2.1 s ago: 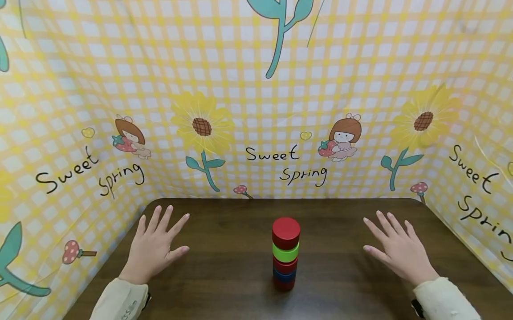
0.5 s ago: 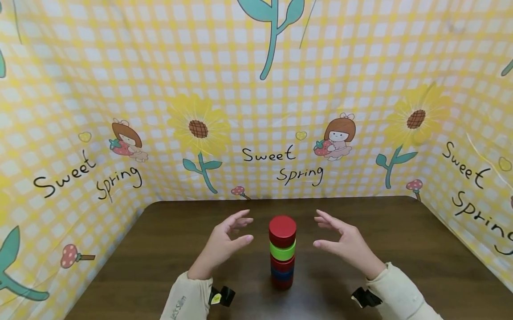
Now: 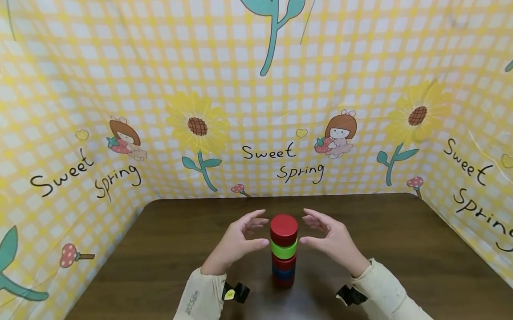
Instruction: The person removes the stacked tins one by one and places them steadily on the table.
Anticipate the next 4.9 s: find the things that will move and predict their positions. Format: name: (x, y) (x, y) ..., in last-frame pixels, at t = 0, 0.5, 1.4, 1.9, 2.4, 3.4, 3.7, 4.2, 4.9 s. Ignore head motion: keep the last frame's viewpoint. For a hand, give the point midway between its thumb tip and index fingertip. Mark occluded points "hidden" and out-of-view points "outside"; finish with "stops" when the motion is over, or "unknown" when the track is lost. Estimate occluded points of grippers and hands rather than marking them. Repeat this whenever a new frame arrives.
red round tin: (284, 229) (284, 229) (284, 229) (284, 229) (291, 228) (312, 227) (316, 227) (325, 233) (325, 237)
left hand: (259, 223) (265, 228) (276, 234) stops
right hand: (291, 222) (279, 224) (275, 225) (275, 226) (283, 225) (302, 225) (308, 225) (315, 230) (317, 235)

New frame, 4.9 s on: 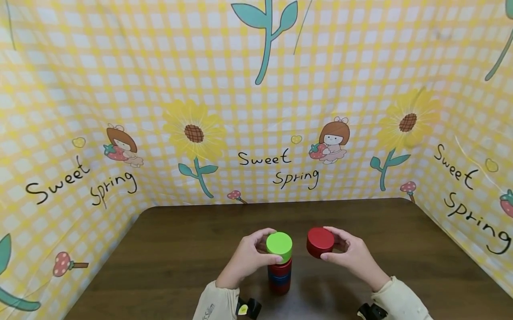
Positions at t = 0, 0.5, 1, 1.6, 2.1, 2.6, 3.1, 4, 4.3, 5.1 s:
red round tin: (321, 242) (319, 248) (316, 247) (318, 245) (319, 250) (319, 256) (319, 260) (318, 268) stops
right hand: (312, 239) (311, 246) (308, 244) (310, 243) (312, 248) (312, 254) (311, 259) (310, 268) stops

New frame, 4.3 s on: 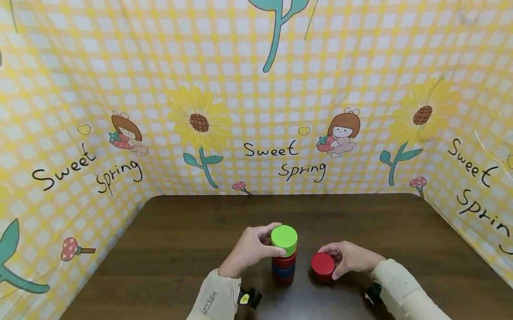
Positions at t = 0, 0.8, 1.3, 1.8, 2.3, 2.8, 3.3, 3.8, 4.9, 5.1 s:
left hand: (276, 235) (275, 235) (276, 235) (276, 236) (276, 236) (272, 239) (270, 243) (273, 244) (277, 250) (277, 250)
right hand: (314, 264) (314, 265) (315, 264) (317, 255) (314, 238) (302, 231) (290, 235) (283, 235) (275, 237) (275, 237)

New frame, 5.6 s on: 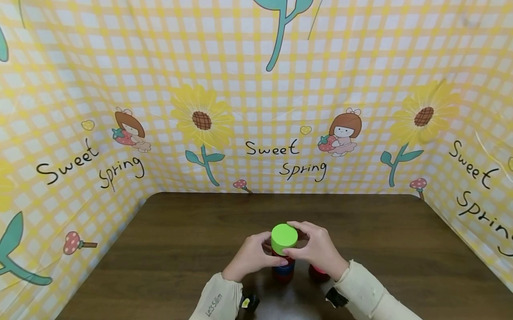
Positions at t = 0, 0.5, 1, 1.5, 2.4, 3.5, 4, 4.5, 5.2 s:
green round tin: (285, 239) (289, 239) (293, 239) (299, 238) (311, 238) (328, 239) (337, 240) (343, 243) (349, 243)
right hand: (275, 236) (279, 236) (283, 236) (290, 235) (302, 234) (319, 237) (326, 237) (333, 240) (339, 240)

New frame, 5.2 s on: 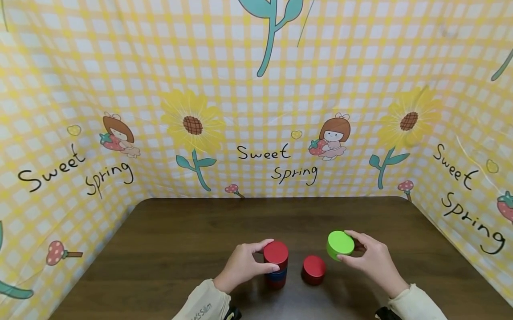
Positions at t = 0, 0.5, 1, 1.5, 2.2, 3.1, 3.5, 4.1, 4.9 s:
green round tin: (340, 245) (342, 249) (340, 251) (339, 252) (340, 252) (333, 259) (334, 261) (337, 262) (344, 267)
right hand: (330, 243) (330, 247) (328, 250) (329, 253) (330, 254) (330, 260) (331, 262) (330, 264) (332, 267)

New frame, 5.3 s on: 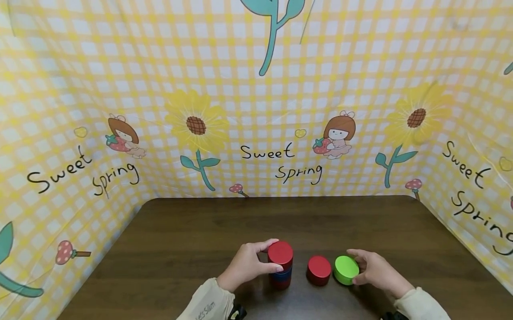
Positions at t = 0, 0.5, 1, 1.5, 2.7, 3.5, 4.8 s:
left hand: (273, 251) (273, 250) (272, 250) (271, 256) (270, 265) stops
right hand: (339, 265) (338, 255) (306, 246) (291, 246) (272, 252) stops

